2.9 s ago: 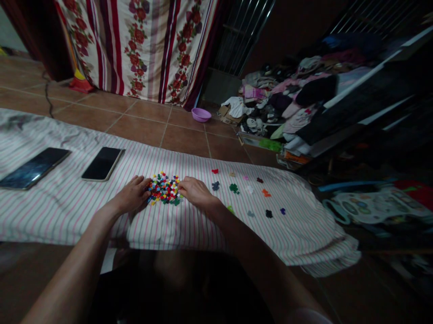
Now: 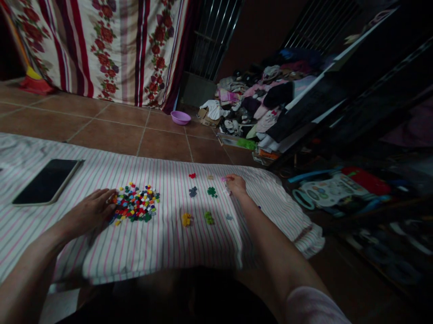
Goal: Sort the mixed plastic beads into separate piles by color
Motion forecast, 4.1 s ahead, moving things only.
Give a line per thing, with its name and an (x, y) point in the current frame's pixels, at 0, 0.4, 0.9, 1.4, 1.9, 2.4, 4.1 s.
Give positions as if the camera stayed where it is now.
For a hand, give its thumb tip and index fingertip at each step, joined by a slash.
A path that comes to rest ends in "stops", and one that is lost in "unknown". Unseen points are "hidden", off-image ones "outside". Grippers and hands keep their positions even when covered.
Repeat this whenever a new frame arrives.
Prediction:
beige plastic bead: hidden hidden hidden hidden hidden (158, 189) (216, 177)
right hand: (228, 181)/(224, 179) (217, 180)/(212, 178) (171, 188)/(165, 189) (156, 192)/(155, 195) (153, 191)/(154, 191) (159, 194)/(156, 191) (217, 179)/(214, 178)

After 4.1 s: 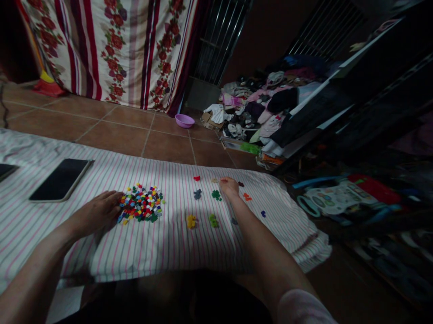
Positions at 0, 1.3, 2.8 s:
right hand: (221, 182)/(218, 182) (196, 184)/(190, 183) (161, 204)/(157, 204)

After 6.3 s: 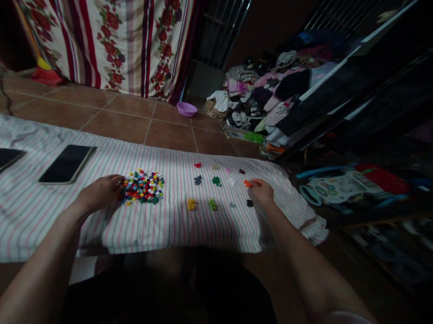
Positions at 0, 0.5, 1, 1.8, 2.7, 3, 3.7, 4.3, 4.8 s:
white plastic bead: hidden hidden hidden hidden hidden hidden (210, 178) (237, 183) hidden
left hand: (122, 184)/(125, 182) (121, 188)/(128, 182) (125, 192)/(130, 185) stops
right hand: (253, 185)/(249, 182) (212, 181)/(208, 180) (165, 192)/(160, 193) (157, 190)/(158, 189) (156, 191)/(150, 189) (153, 191)/(147, 190) (212, 181)/(209, 177) (241, 187)/(235, 183) unknown

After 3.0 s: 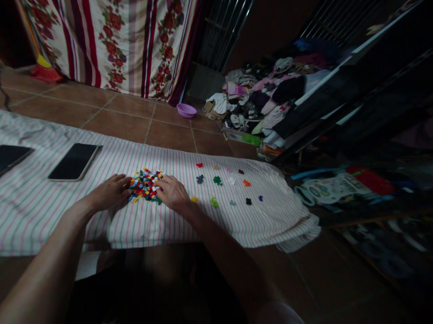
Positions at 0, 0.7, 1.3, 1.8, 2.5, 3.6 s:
white plastic bead: hidden (212, 178) (237, 183) hidden hidden hidden
right hand: (158, 189)/(153, 188) (214, 180)/(210, 177) (240, 187)/(235, 183) unknown

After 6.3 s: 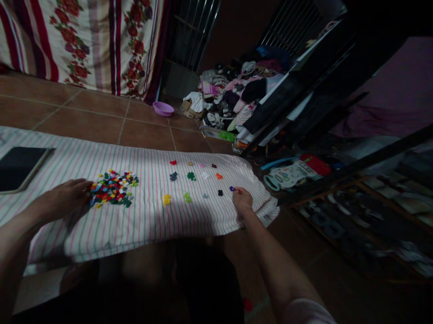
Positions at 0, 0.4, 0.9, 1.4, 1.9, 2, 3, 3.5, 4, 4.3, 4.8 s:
light gray plastic bead: hidden hidden hidden hidden hidden hidden (153, 181) (201, 181) (207, 192) hidden hidden
right hand: (236, 191)/(232, 189) (236, 191)/(234, 189) (200, 183)/(198, 180) (138, 197)/(128, 197) (136, 196)/(129, 196) (136, 196)/(130, 196) (156, 185)/(150, 183) (203, 185)/(199, 182) (210, 195)/(207, 194) (209, 195)/(206, 194) (210, 191)/(205, 189)

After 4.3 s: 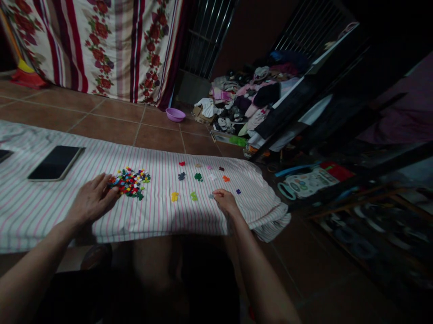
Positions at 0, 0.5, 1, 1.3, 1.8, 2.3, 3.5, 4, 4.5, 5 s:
light gray plastic bead: hidden hidden hidden hidden hidden (143, 184) (187, 187) (215, 194) hidden hidden
left hand: (114, 195)/(117, 193) (104, 192)/(105, 184) (105, 191)/(104, 182) (104, 191)/(105, 183) (105, 190)/(105, 183) (105, 190)/(105, 183) (106, 194)/(108, 186) unknown
right hand: (216, 196)/(213, 195) (217, 192)/(212, 190) (153, 191)/(147, 191) (144, 190)/(137, 190) (141, 190)/(137, 190) (145, 188)/(141, 188) (186, 191)/(186, 187) (217, 197)/(215, 194) (213, 198)/(210, 194) (212, 197)/(209, 194)

